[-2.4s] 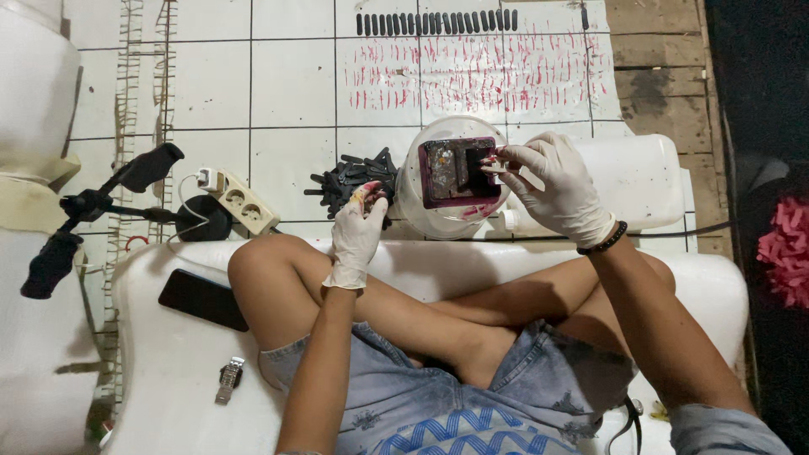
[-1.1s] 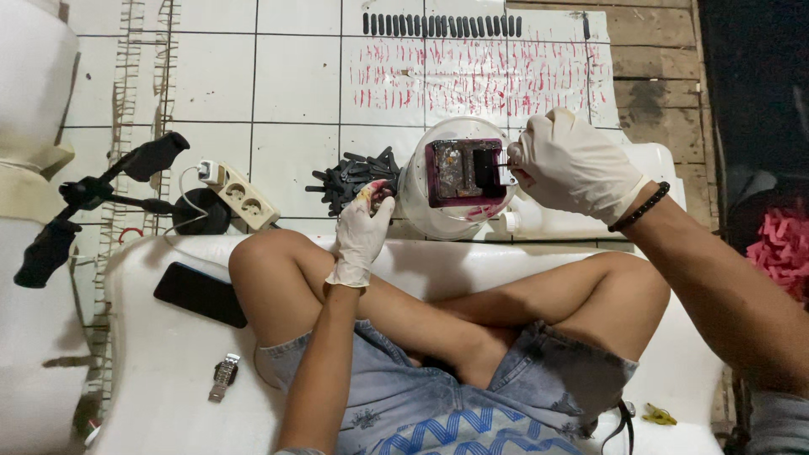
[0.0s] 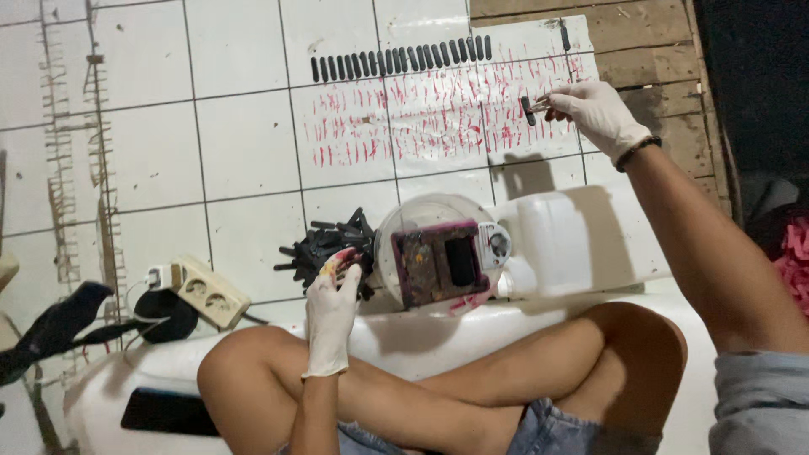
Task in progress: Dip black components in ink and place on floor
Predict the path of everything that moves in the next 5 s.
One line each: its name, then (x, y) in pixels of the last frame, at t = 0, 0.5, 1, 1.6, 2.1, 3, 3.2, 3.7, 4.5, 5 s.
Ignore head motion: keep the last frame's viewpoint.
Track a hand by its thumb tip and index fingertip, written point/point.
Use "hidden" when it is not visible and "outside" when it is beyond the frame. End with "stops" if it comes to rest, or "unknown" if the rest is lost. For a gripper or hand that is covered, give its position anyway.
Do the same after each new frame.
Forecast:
white clothespin clip: (541, 104) (512, 41) (504, 40) (502, 44) (511, 37) (511, 314) (492, 314) (485, 313) (484, 312) (470, 381)
black oblong component: (527, 111) (502, 44) stops
black oblong component: hidden hidden hidden hidden hidden hidden hidden hidden (350, 288) (401, 378)
left hand: (355, 268)/(354, 252) (346, 251)/(347, 239) (346, 249)/(348, 238) (346, 250)/(349, 240) (346, 250)/(352, 242) (338, 268)/(339, 262) (345, 255)/(341, 245) (345, 240)/(350, 238) (352, 297)/(349, 271) (404, 380)/(399, 354)
right hand: (552, 98)/(542, 104) (521, 30)/(517, 39) (511, 29)/(497, 36) (510, 34)/(521, 51) (521, 25)/(513, 28) (526, 319)/(522, 298) (503, 323)/(497, 296) (493, 315)/(488, 295) (496, 316)/(493, 293) (476, 388)/(473, 354)

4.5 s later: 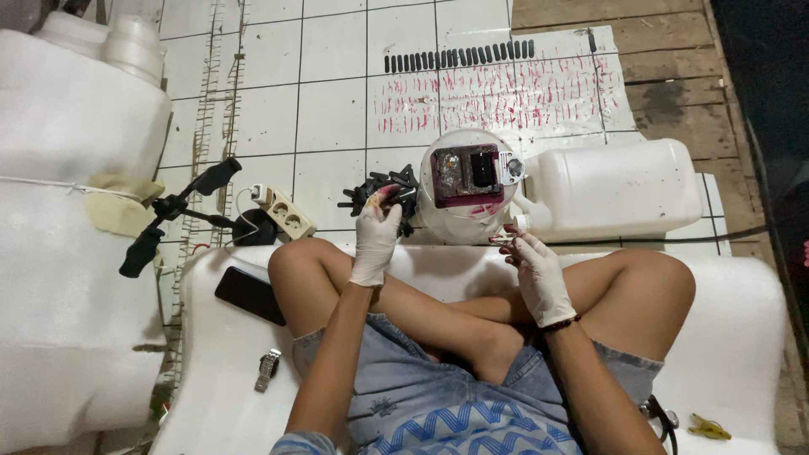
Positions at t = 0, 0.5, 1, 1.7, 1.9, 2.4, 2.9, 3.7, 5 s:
white clothespin clip: (502, 239) (480, 257) (469, 263) (462, 264) (461, 265) (462, 268) (474, 269) (479, 157) (505, 160)
black oblong component: (396, 197) (427, 253) (443, 260) (447, 262) (447, 262) (449, 259) (455, 260) (463, 161) (490, 163)
left hand: (397, 205)/(397, 184) (429, 255)/(427, 233) (437, 265)/(426, 235) (443, 269)/(436, 241) (443, 269)/(437, 241) (456, 270)/(448, 255) (463, 268)/(456, 254) (386, 187)/(388, 185) (390, 189)/(390, 187)
right hand: (511, 239)/(511, 226) (484, 260)/(484, 239) (481, 265)/(482, 252) (469, 262)/(469, 251) (470, 261)/(470, 251) (465, 274)/(472, 256) (474, 275)/(482, 261) (483, 162)/(485, 143) (508, 167)/(512, 148)

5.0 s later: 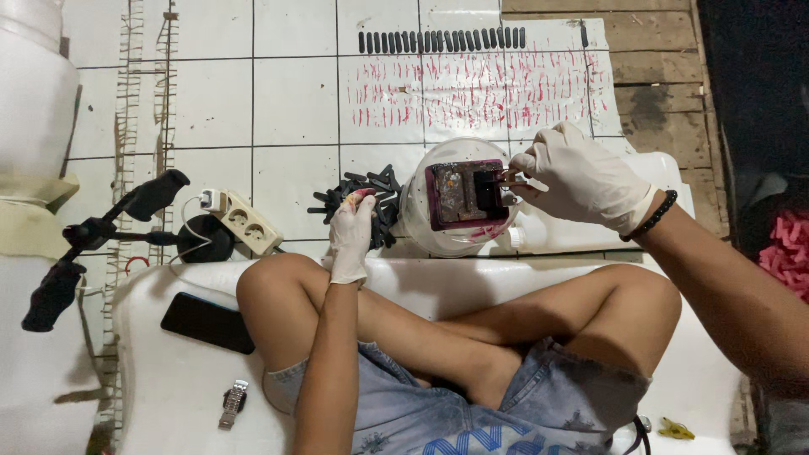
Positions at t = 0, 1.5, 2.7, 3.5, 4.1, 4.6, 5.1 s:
white clothespin clip: (516, 181) (509, 177) (486, 313) (500, 347) (500, 333) (516, 194) (498, 181)
black oblong component: (498, 183) (499, 178) (480, 299) (478, 350) (478, 334) (499, 186) (477, 182)
left hand: (372, 197)/(371, 192) (367, 204)/(369, 198) (472, 307)/(467, 303) (478, 352)/(471, 351) (467, 335)/(463, 324) (380, 227)/(381, 213) (392, 226)/(391, 214)
right hand: (518, 189)/(525, 169) (513, 184)/(530, 157) (492, 313)/(488, 307) (505, 351)/(516, 333) (500, 338)/(503, 318) (505, 205)/(517, 179) (498, 191)/(506, 169)

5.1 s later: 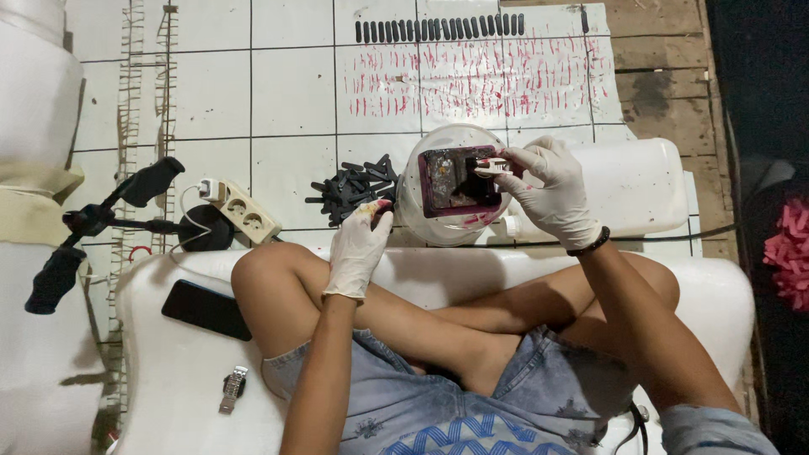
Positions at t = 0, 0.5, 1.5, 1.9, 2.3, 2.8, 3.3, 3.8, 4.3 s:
white clothespin clip: (492, 166) (500, 171) (495, 165) (503, 165) (576, 74) (549, 26) (537, 20) stops
black oblong component: (471, 167) (483, 173) (485, 170) (493, 170) (563, 76) (541, 27) (530, 23) stops
left hand: (388, 213)/(388, 202) (389, 216)/(389, 206) (389, 216)/(390, 206) (386, 216)/(389, 208) (384, 207)/(389, 201) (374, 192)/(381, 189) stops
right hand: (492, 176)/(500, 153) (505, 172)/(508, 158) (510, 165)/(523, 163) (514, 153)/(530, 143) (586, 73)/(579, 77) (555, 23)/(563, 33) (541, 16)/(554, 26) (535, 22)/(548, 28) (543, 22)/(548, 33)

